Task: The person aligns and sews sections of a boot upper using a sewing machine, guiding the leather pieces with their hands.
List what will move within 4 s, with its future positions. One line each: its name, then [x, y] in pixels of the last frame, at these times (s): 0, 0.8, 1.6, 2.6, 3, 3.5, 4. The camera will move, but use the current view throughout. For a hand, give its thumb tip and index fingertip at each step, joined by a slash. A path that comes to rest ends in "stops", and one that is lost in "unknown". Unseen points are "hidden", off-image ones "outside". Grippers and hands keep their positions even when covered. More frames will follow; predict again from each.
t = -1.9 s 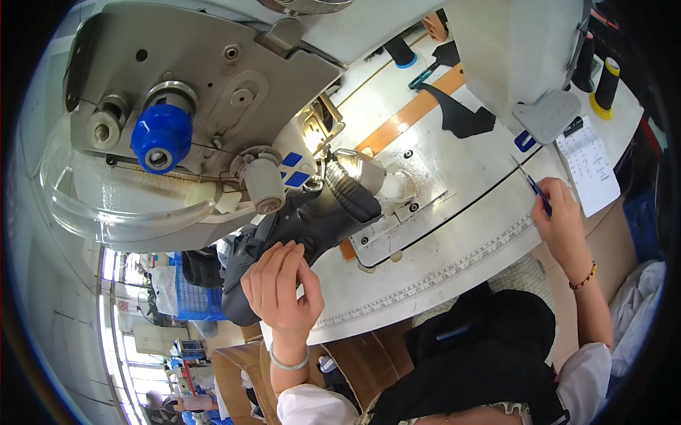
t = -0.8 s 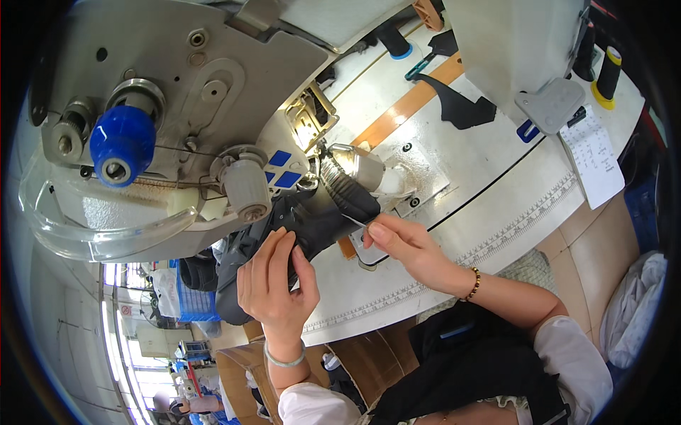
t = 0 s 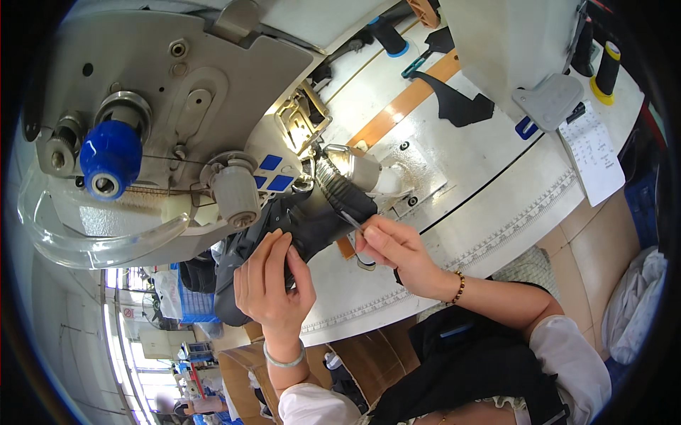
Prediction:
black leather boot upper: [293, 225] [292, 228] [291, 226] [276, 229] [271, 233] [282, 248] [285, 267]
blue thread snips: [362, 229] [363, 228] [392, 218] [417, 226] [530, 182] stops
left hand: [286, 249]/[285, 238] [285, 249]/[285, 239] [287, 250]/[286, 239] [292, 251]/[289, 238] [297, 252]/[291, 240] [238, 333]/[208, 343] [222, 295]/[218, 293]
right hand: [368, 229]/[363, 253] [370, 230]/[370, 256] [371, 224]/[366, 215] [405, 245]/[413, 224] [471, 195]/[475, 170] [377, 223]/[379, 212] [378, 230]/[354, 232]

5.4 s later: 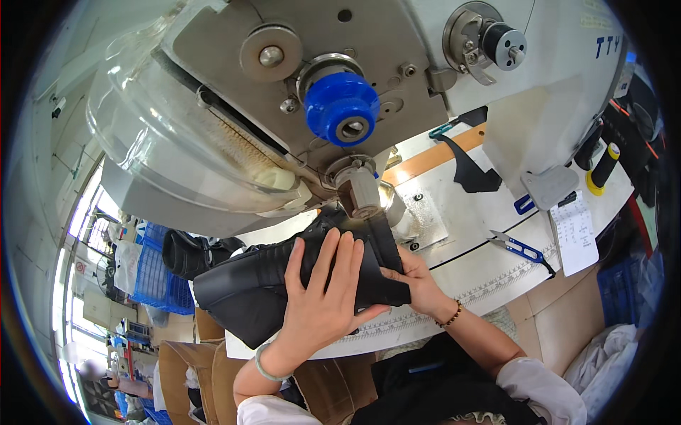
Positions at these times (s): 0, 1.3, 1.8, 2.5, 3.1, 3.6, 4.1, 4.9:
black leather boot upper: [296, 271] [314, 275] [345, 271] [327, 276] [324, 281] [316, 275] stops
left hand: [385, 306]/[349, 249] [350, 269]/[342, 236] [332, 275]/[321, 246] [245, 302]/[252, 269] [257, 293]/[257, 252] [387, 320]/[360, 268] [384, 275]/[356, 243] [364, 265]/[359, 242]
right hand: [376, 273]/[364, 250] [386, 267]/[374, 260] [409, 244]/[387, 242] [402, 250]/[379, 248] [408, 249]/[384, 254] [399, 255]/[373, 250] [383, 249]/[369, 241] [379, 256]/[372, 256]

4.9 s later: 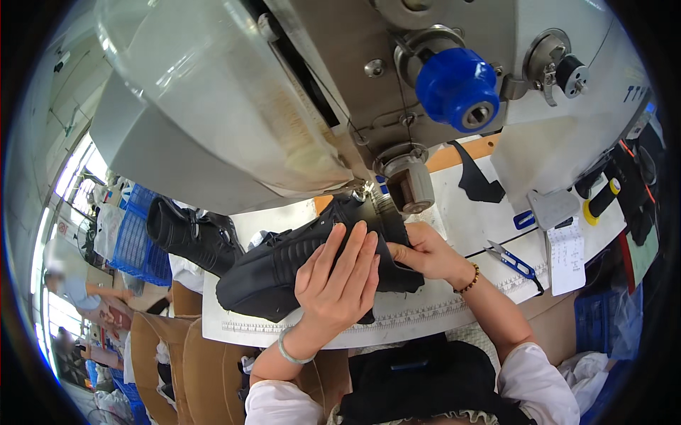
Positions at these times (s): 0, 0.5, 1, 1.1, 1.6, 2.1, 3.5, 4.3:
left hand: [368, 259]/[368, 235] [363, 258]/[366, 237] [370, 258]/[369, 237] [374, 258]/[373, 237] [377, 257]/[372, 236] [376, 251]/[373, 230] [382, 287]/[361, 239] [366, 284]/[359, 235]
right hand: [383, 252]/[375, 250] [384, 250]/[369, 248] [387, 254]/[371, 245] [390, 254]/[374, 245] [393, 254]/[379, 249] [391, 250]/[378, 242] stops

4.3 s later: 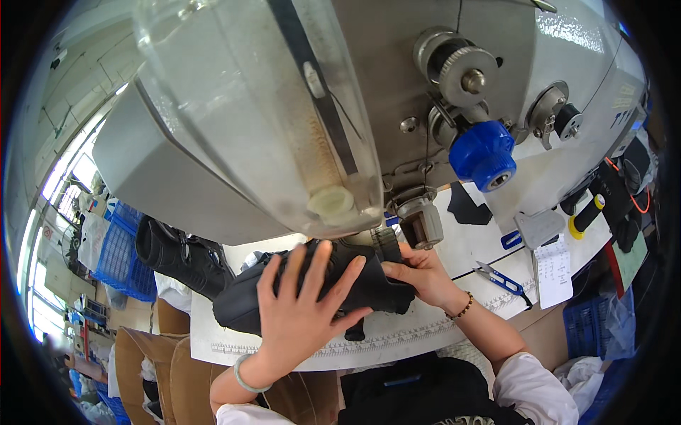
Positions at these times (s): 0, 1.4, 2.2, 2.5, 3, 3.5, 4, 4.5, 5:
black leather boot upper: [313, 285] [312, 286] [315, 284] [318, 283] [328, 286] [325, 284] [322, 287] [322, 284] [332, 279]
left hand: [362, 308]/[356, 261] [351, 288]/[354, 261] [353, 283]/[357, 254] [349, 284]/[348, 251] [348, 286]/[360, 257] [343, 286]/[360, 255] [337, 281]/[353, 255] [341, 279]/[350, 249] [308, 275]/[278, 267]
right hand: [383, 267]/[373, 262] [386, 271]/[393, 251] [386, 263]/[377, 266] [384, 262]/[374, 263] [385, 267]/[370, 263] [385, 265]/[372, 267] [385, 262]/[373, 265] [396, 263]/[380, 261] [391, 261]/[384, 267]

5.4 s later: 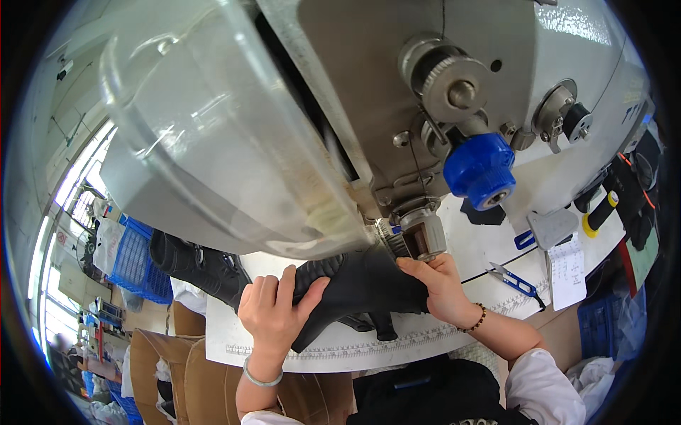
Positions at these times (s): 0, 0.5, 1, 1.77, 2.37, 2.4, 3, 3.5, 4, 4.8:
black leather boot upper: [340, 287] [340, 282] [338, 281] [334, 284] [340, 283] [340, 282] [336, 289] [337, 291] [336, 287] [330, 277]
left hand: [323, 278]/[290, 272] [319, 263]/[288, 257] [326, 271]/[314, 240] [378, 297]/[355, 255] [322, 284]/[304, 253] [321, 284]/[303, 254] [253, 298]/[228, 291] [268, 309]/[266, 299] [264, 293]/[266, 284] [260, 271]/[262, 266]
right hand: [404, 263]/[393, 266] [403, 255]/[391, 257] [403, 258]/[394, 261] [404, 253]/[395, 259] [411, 256]/[397, 252] [412, 255]/[397, 251] [413, 246]/[401, 252] [412, 242]/[400, 249] [409, 243]/[399, 249] [399, 267]/[388, 259]

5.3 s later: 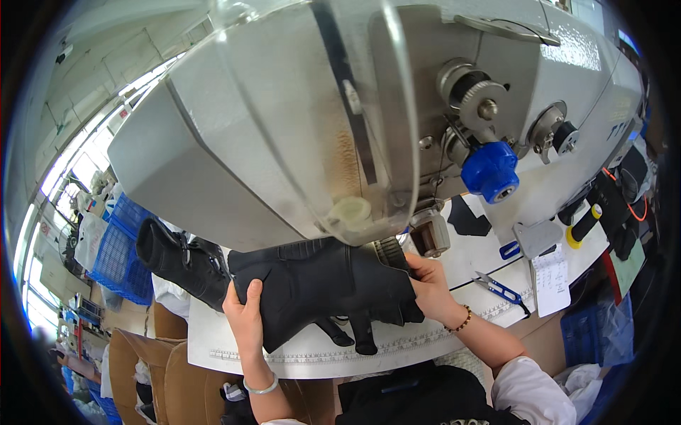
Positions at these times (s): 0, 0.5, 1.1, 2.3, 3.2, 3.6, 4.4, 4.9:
left hand: [255, 278]/[256, 274] [255, 276]/[255, 273] [260, 281]/[249, 274] [393, 311]/[388, 276] [389, 299]/[391, 271] [386, 291]/[384, 271] [392, 288]/[390, 267] [394, 287]/[387, 266]
right hand: [390, 278]/[379, 261] [390, 275]/[379, 257] [390, 280]/[385, 271] [397, 291]/[390, 261] [403, 279]/[391, 266] [395, 284]/[384, 264] stops

